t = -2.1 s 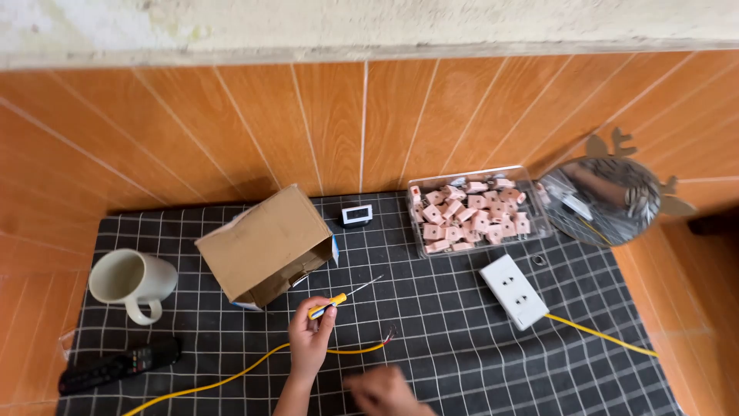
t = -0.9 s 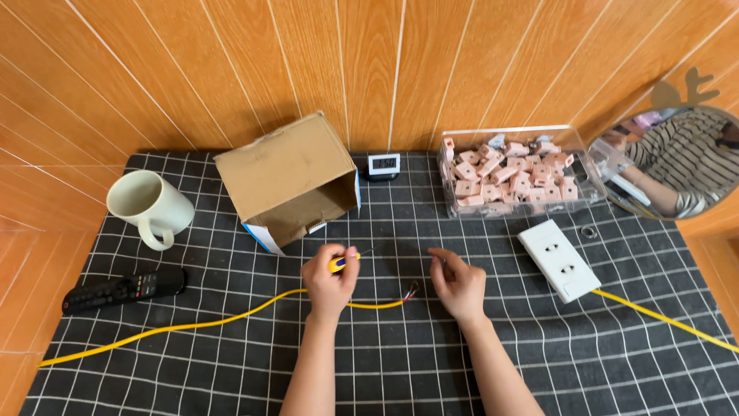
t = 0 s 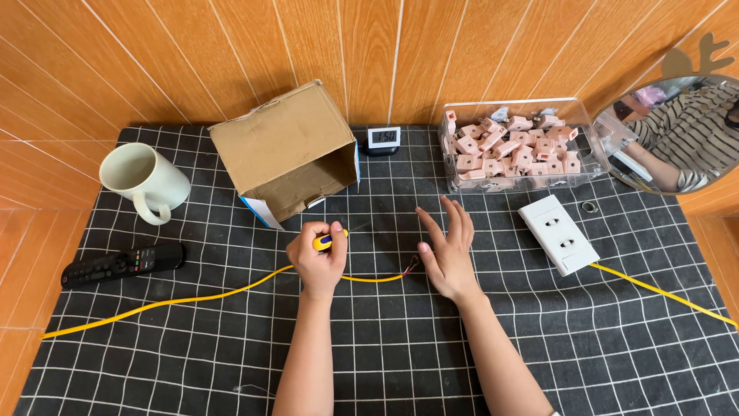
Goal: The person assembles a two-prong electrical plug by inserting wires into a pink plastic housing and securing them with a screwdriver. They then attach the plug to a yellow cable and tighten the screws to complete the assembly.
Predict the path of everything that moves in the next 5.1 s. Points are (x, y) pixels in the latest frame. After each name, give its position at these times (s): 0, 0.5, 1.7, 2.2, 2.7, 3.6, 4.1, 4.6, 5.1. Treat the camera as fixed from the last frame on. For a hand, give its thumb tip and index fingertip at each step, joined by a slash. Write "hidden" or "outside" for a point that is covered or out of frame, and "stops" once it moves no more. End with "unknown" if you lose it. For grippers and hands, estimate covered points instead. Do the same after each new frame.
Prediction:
yellow-handled screwdriver: (331, 239) (314, 237) (333, 236) (350, 220) (370, 235) (401, 259) (402, 251) stops
pink plug housing: hidden hidden hidden hidden hidden (479, 207) (458, 249) (463, 240) (458, 249)
left hand: (334, 221)/(331, 234) (324, 219)/(320, 228) (309, 220)/(317, 229) (362, 231)/(363, 205) (389, 244)/(396, 230) (416, 264)/(420, 260) (417, 254)/(420, 254) (419, 248)/(421, 251) (413, 247)/(416, 251)
right hand: (423, 243)/(418, 211) (404, 269)/(389, 234) (390, 274)/(397, 271) (390, 291)/(400, 291) (466, 125)/(469, 113) (496, 212)/(479, 197) (455, 245)/(450, 242) (466, 240)/(450, 235) (456, 250)/(445, 246)

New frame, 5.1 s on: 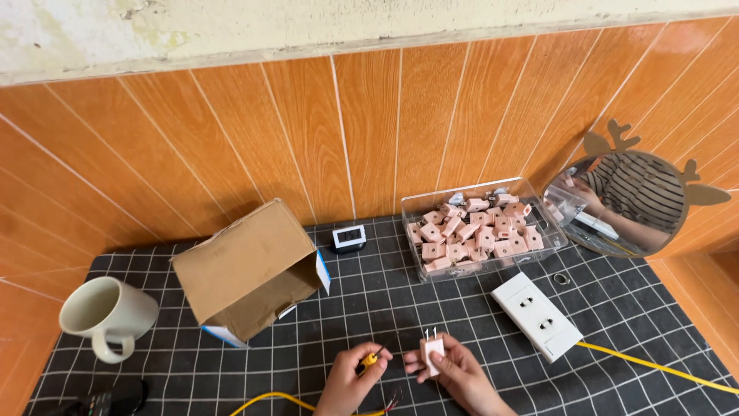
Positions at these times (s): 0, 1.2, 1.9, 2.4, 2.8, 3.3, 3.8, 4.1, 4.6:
yellow-handled screwdriver: (372, 358) (369, 337) (414, 370) (409, 367) (402, 362) stops
pink plug housing: (433, 354) (434, 343) (465, 332) (461, 326) (458, 325) (455, 329) (456, 325) (456, 323) (460, 328)
left hand: (387, 357)/(391, 360) (371, 350)/(367, 327) (410, 379)/(417, 368) (404, 375)/(416, 368) (387, 357)/(401, 354) (382, 351)/(396, 352) (394, 354)/(403, 351) (408, 364)/(405, 342) (401, 367)/(401, 347)
right hand: (431, 356)/(419, 351) (430, 350)/(422, 333) (486, 327)/(456, 305) (472, 327)/(456, 304) (456, 336)/(453, 307) (451, 342)/(452, 311) (451, 334)/(452, 307) (452, 329)/(452, 307) (473, 325)/(450, 306)

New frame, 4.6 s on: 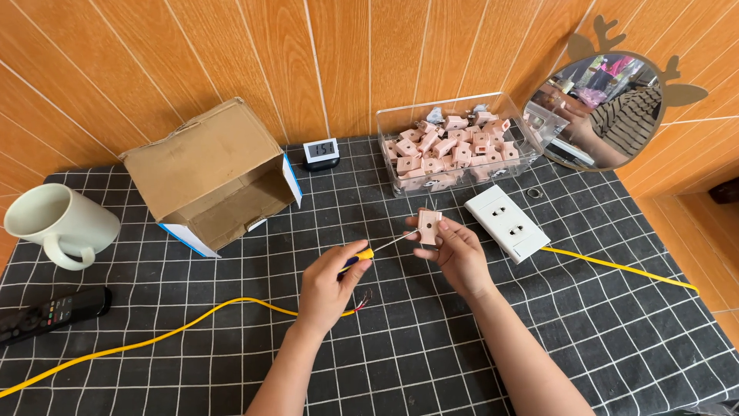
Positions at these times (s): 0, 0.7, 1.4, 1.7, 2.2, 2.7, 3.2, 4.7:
left hand: (366, 258)/(366, 240) (365, 263)/(383, 257) (375, 263)/(373, 239) (365, 254)/(375, 249) (351, 245)/(365, 253) (359, 248)/(366, 254) (367, 260)/(366, 230) (375, 256)/(370, 237)
right hand: (440, 222)/(420, 208) (436, 228)/(417, 210) (431, 227)/(433, 208) (431, 231)/(433, 211) (425, 232)/(425, 212) (424, 233)/(426, 212) (426, 229)/(427, 211) (426, 228)/(426, 211)

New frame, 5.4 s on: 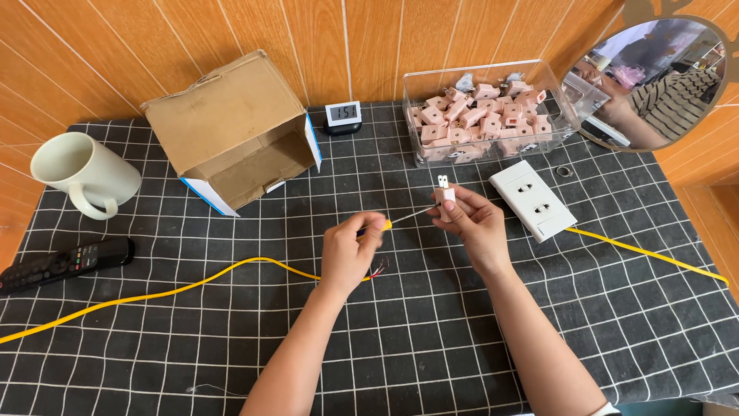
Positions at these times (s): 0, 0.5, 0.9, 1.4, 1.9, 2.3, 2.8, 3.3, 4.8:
pink plug housing: (445, 200) (447, 200) (445, 200) (444, 200) (441, 203) (439, 204) (445, 202) (442, 214) (477, 213)
right hand: (444, 202)/(444, 185) (446, 200)/(445, 184) (444, 201)/(443, 186) (443, 202)/(444, 186) (440, 203)/(440, 189) (438, 204)/(438, 190) (445, 201)/(440, 190) (443, 199)/(438, 193) (475, 211)/(465, 202)

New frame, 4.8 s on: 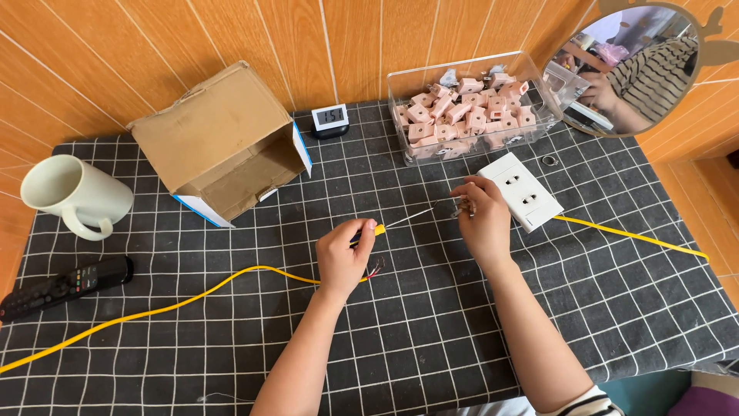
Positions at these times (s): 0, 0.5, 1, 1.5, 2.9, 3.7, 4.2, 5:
yellow-handled screwdriver: (379, 229) (374, 226) (370, 242) (363, 240) (373, 246) (330, 221) (324, 207) (342, 210)
pink plug housing: (466, 207) (456, 195) (405, 227) (389, 226) (403, 238) (340, 207) (335, 211) (330, 212)
pink plug cover half: hidden (479, 202) (433, 232) (428, 237) hidden hidden hidden hidden
left hand: (373, 222)/(375, 224) (366, 218)/(372, 221) (397, 231)/(396, 224) (383, 227)/(384, 223) (393, 231)/(398, 222) (343, 217)/(331, 197) (327, 214)/(320, 204) (348, 213)/(345, 198)
right hand: (465, 205)/(455, 196) (452, 200)/(457, 178) (408, 226)/(401, 208) (408, 229)/(412, 222) (398, 239)/(400, 221) (432, 209)/(438, 197) (469, 200)/(467, 192) (443, 216)/(434, 208)

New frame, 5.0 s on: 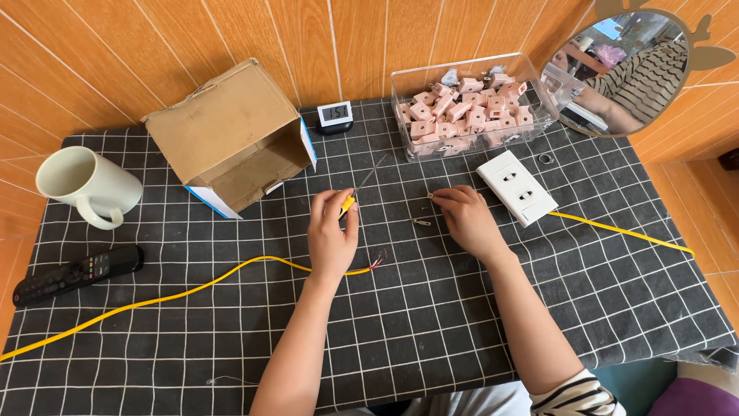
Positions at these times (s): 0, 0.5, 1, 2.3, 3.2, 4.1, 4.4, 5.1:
yellow-handled screwdriver: (349, 202) (365, 211) (366, 210) (388, 219) (387, 219) (388, 218) (384, 222) (382, 224)
metal plug prong: (432, 195) (453, 203) (439, 210) (460, 184) (457, 188) (445, 196) stops
left hand: (355, 206)/(351, 191) (371, 215)/(369, 198) (372, 214)/(369, 195) (388, 227)/(391, 211) (385, 222)/(390, 214) (383, 222)/(395, 217) (388, 222)/(388, 211) (370, 211)/(381, 219)
right hand: (444, 211)/(435, 203) (448, 205)/(447, 197) (441, 216)/(437, 207) (463, 182)/(459, 180) (459, 187)/(453, 182) (445, 197)/(442, 192) (440, 198)/(439, 193) (439, 197)/(437, 194)

